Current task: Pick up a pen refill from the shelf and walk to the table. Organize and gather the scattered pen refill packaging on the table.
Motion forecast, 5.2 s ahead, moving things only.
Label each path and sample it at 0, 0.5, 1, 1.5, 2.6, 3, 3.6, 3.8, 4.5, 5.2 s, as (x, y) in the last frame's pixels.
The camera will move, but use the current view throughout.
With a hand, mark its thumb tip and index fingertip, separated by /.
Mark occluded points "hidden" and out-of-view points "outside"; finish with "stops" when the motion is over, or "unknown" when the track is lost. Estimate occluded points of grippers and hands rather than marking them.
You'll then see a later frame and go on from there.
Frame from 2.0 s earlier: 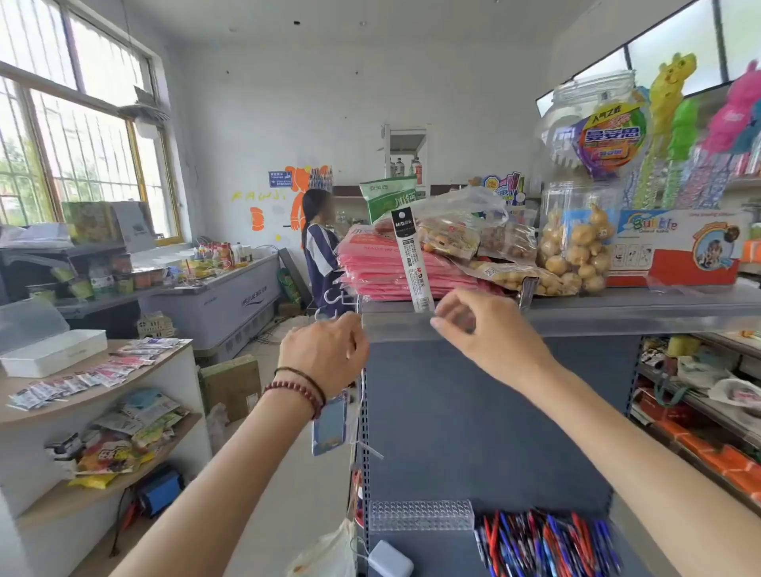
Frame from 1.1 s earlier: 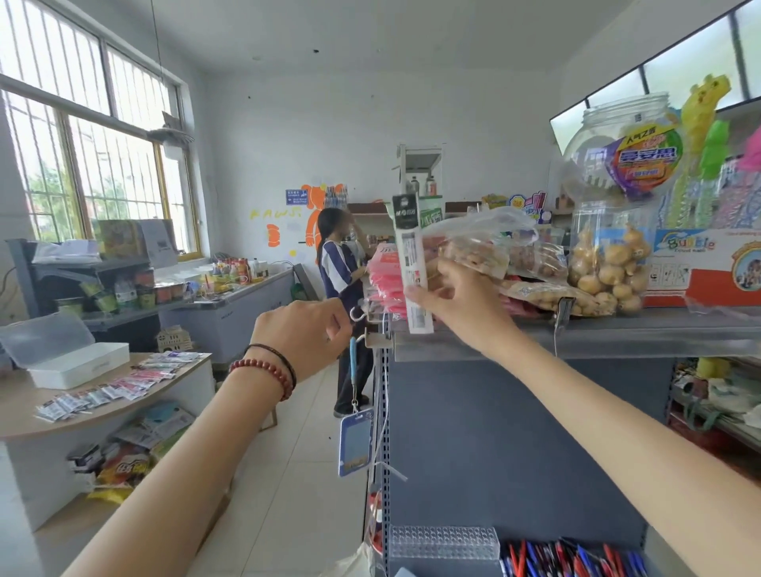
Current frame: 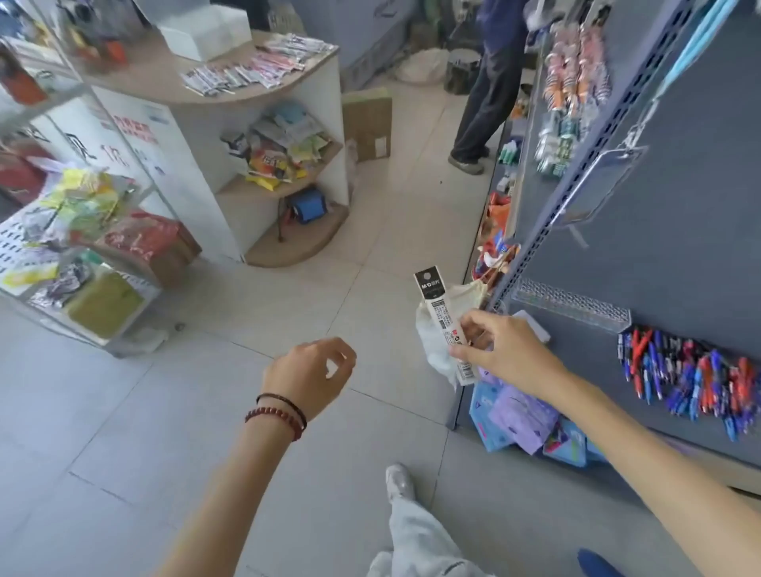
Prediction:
black-topped white pen refill packet: (446, 326) (433, 309) (375, 251) (423, 183) (347, 87) (315, 72) (275, 77) (273, 94) (269, 108) (269, 108)
left hand: (350, 354)/(352, 356) (339, 331)/(342, 332) (281, 266)/(282, 268) (333, 156)/(337, 159) (308, 70)/(307, 78) (298, 63)/(296, 69) (252, 56)/(250, 62) (248, 51)/(246, 59) (262, 41)/(261, 48) (262, 49)/(260, 54)
right hand: (446, 351)/(456, 343) (429, 322)/(431, 318) (367, 249)/(367, 249) (413, 174)/(413, 175) (343, 66)/(341, 61) (315, 42)/(314, 42) (267, 40)/(269, 39) (269, 57)/(266, 52) (284, 32)/(282, 29) (281, 44)/(284, 34)

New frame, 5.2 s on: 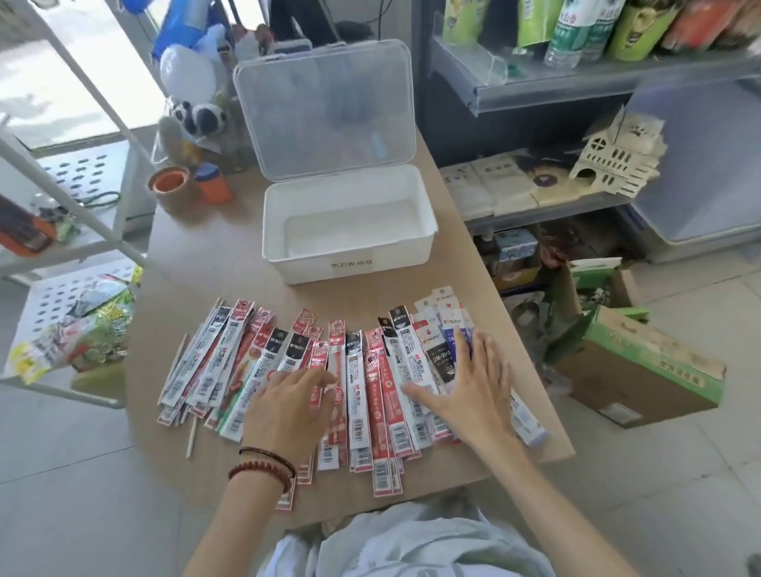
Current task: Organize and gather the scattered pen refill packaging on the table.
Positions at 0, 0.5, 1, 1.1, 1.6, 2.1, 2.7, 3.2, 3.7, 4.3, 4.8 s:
pile of pen refill packets: (351, 381) (325, 388) (310, 386) (312, 385) (333, 389) (352, 388) (363, 385) (358, 387) (366, 383) (374, 383) (380, 383)
left hand: (334, 385)/(336, 375) (245, 391)/(231, 362) (237, 368)/(202, 336) (240, 369)/(202, 338) (287, 402)/(243, 365) (342, 408)/(282, 374) (340, 401)/(308, 359) (306, 379)/(281, 349) (313, 374)/(283, 348) (364, 372)/(300, 347) (333, 374)/(317, 372)
right hand: (404, 381)/(468, 322) (344, 369)/(403, 313) (333, 360)/(385, 307) (338, 364)/(388, 309) (349, 380)/(385, 321) (360, 387)/(397, 332) (377, 365)/(404, 316) (371, 358)/(389, 322) (395, 345)/(414, 308) (390, 363)/(396, 325) (391, 364)/(396, 325)

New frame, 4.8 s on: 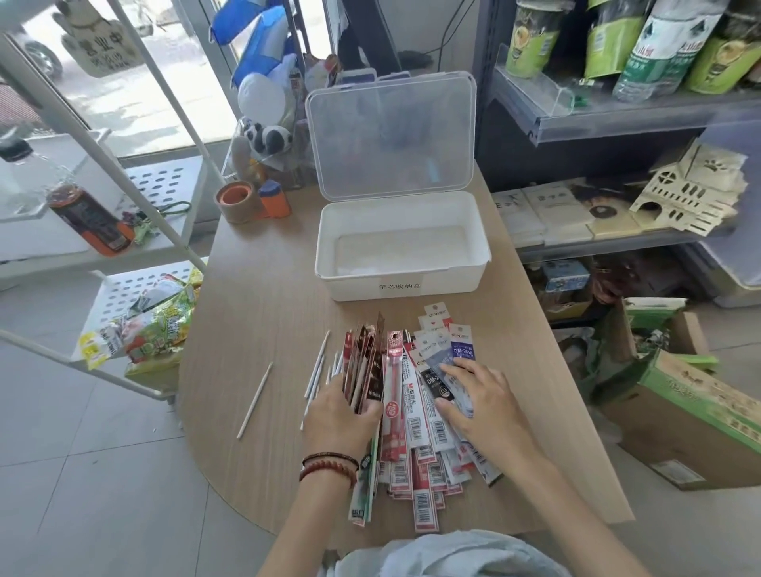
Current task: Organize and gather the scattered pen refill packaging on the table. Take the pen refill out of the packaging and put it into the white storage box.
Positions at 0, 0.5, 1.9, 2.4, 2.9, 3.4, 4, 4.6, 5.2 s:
pile of pen refill packets: (419, 410) (414, 414) (380, 336) stops
bunch of red and black refill packets: (365, 399) (341, 388) (284, 252) (283, 255) (283, 254) (278, 249) (294, 238) (289, 234) (285, 256)
black-topped white pen refill packet: hidden hidden (349, 231) (345, 243) (341, 261) (325, 239) stops
black-topped white pen refill packet: hidden hidden (288, 256) (285, 251) (285, 249) (284, 246) (313, 247) (312, 237) (334, 242)
red pen refill packet: hidden hidden hidden hidden hidden hidden (296, 210) (284, 211) (281, 236)
red pen refill packet: hidden hidden hidden hidden hidden (275, 224) (286, 230) (279, 231) (273, 250)
left hand: (374, 397)/(359, 393) (352, 395)/(344, 381) (307, 248)/(300, 248) (301, 249)/(296, 250) (301, 245)/(301, 251) (306, 248)/(294, 243) (314, 232)/(307, 230) (307, 225)/(308, 227) (304, 248)/(296, 245)
right hand: (435, 393)/(442, 353) (434, 387)/(440, 355) (349, 231)/(358, 231) (344, 252)/(340, 242) (340, 271)/(344, 248) (297, 219)/(305, 231) (309, 238)/(315, 236) (309, 238)/(316, 220) (341, 251)/(337, 239)

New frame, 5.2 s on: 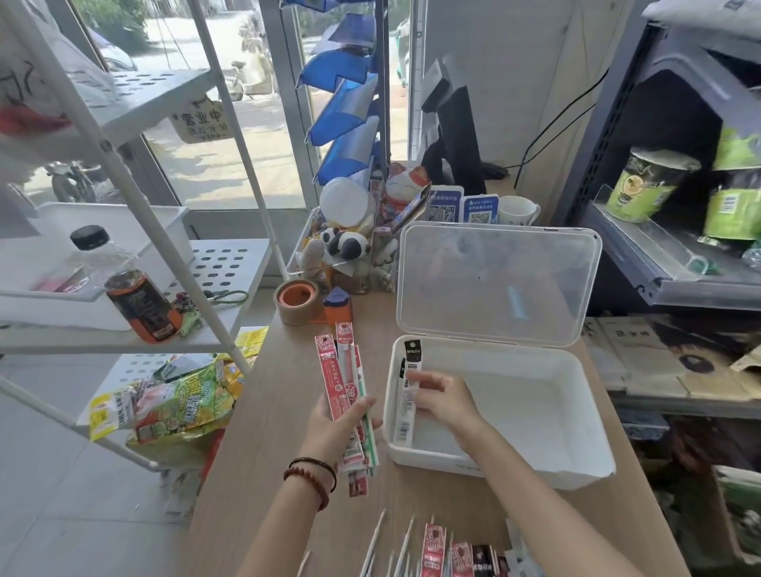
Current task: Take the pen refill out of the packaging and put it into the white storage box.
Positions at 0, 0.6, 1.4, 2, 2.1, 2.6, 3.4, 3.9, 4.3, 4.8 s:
red-topped white pen refill packet: hidden hidden hidden (426, 407) (419, 409) (402, 396) (425, 390) (405, 403) stops
red pen refill packet: (348, 378) (357, 382) (375, 381) (433, 375) (425, 374) (385, 368) (365, 373) (363, 375) (369, 372) (439, 375)
red pen refill packet: (337, 395) (341, 399) (350, 391) (354, 390) (361, 390) (356, 384) (335, 391) (335, 393) (337, 389) (344, 392)
left hand: (374, 400)/(362, 389) (378, 405)/(365, 399) (398, 427)/(373, 399) (393, 400)/(373, 394) (401, 402)/(381, 393) (397, 402)/(381, 390) (377, 407)/(360, 397) (375, 409)/(361, 400) (378, 408)/(364, 398) (386, 408)/(379, 398)
right hand: (409, 396)/(406, 377) (399, 414)/(405, 377) (384, 377)/(388, 376) (424, 365)/(436, 369) (419, 366)/(425, 359) (399, 390)/(389, 390) (409, 389)/(424, 394) (396, 412)/(404, 377) (397, 377)/(398, 364) (424, 375)/(439, 378)

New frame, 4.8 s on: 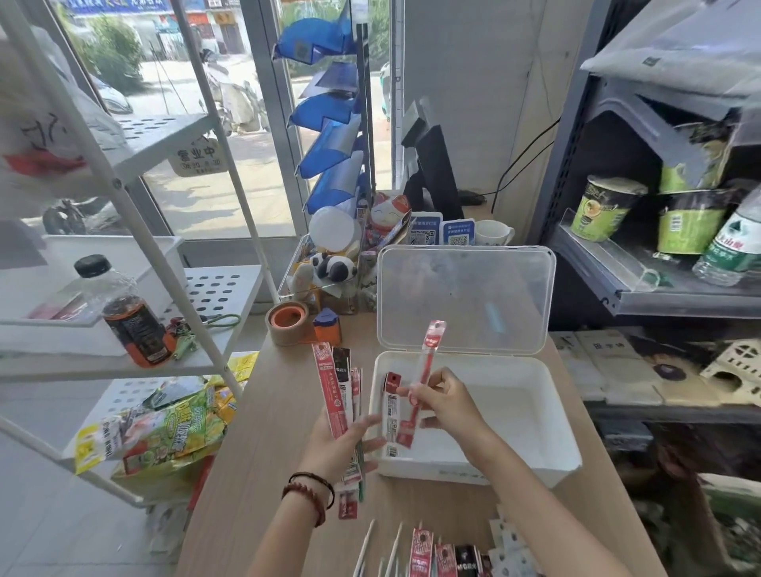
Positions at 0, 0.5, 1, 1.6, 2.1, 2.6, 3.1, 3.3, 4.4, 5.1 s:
bunch of red and black refill packets: (341, 426) (343, 426) (346, 414) (347, 413) (383, 414) (375, 419) (366, 407) (364, 409) (390, 413) (354, 407)
red pen refill packet: (421, 383) (425, 392) (414, 411) stops
red pen refill packet: (333, 403) (350, 403) (351, 399) (355, 399) (398, 402) (423, 388) (418, 413) (418, 414) (425, 418) (425, 418)
black-topped white pen refill packet: hidden hidden hidden (340, 404) (383, 403) (376, 412) (368, 401) (366, 402) (403, 402) (417, 406)
left hand: (373, 417)/(366, 409) (350, 405)/(353, 417) (355, 402)/(357, 397) (359, 404)/(361, 401) (402, 404)/(401, 400) (394, 403)/(395, 410) (374, 406)/(380, 391) (373, 405)/(378, 390) (418, 419)/(408, 395) (364, 408)/(367, 396)
right hand: (407, 384)/(421, 387) (425, 390)/(410, 398) (413, 423)/(423, 403) (412, 432)/(409, 397) (402, 384)/(407, 371) (432, 378)/(432, 365) (421, 403)/(417, 394) (411, 418)/(416, 395) (404, 396)/(411, 391) (412, 394)/(422, 385)

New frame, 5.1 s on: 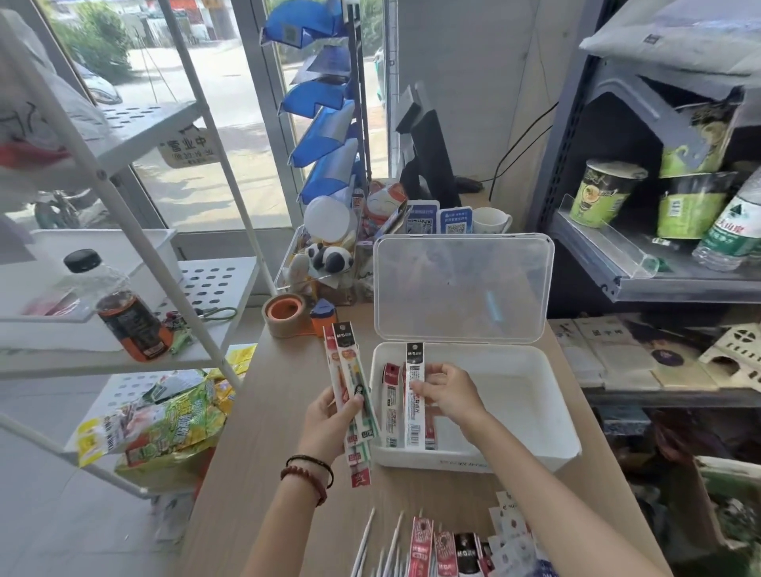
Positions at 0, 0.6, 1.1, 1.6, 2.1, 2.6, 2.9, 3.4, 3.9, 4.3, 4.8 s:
bunch of red and black refill packets: (352, 399) (338, 406) (345, 407) (348, 413) (330, 388) (329, 403) (326, 404) (332, 403) (338, 404) (352, 420) (349, 420)
black-topped white pen refill packet: (415, 396) (386, 408) (388, 406) (388, 406) (388, 406) (388, 406) (388, 406) hidden hidden hidden hidden
black-topped white pen refill packet: (356, 381) (339, 386) (352, 390) (408, 363) (419, 365) (414, 387) (403, 392) (386, 403) stops
red-topped white pen refill packet: hidden hidden hidden hidden hidden hidden hidden hidden (339, 391) (363, 397) (422, 370)
left hand: (362, 399)/(364, 387) (347, 405)/(348, 393) (360, 409)/(358, 396) (368, 401)/(368, 401) (350, 370)/(348, 371) (340, 395)/(344, 392) (338, 401)/(341, 388) (343, 396)/(349, 391) (354, 403)/(348, 387) (382, 423)/(365, 399) (355, 408)/(364, 402)
right hand: (410, 384)/(420, 374) (378, 402)/(389, 388) (378, 377)/(385, 374) (396, 356)/(402, 359) (409, 329)/(390, 345) (408, 380)/(419, 367) (409, 396)/(402, 376) (383, 416)/(386, 382) (386, 407)/(386, 384) (372, 388)/(374, 385) (412, 363)/(415, 374)

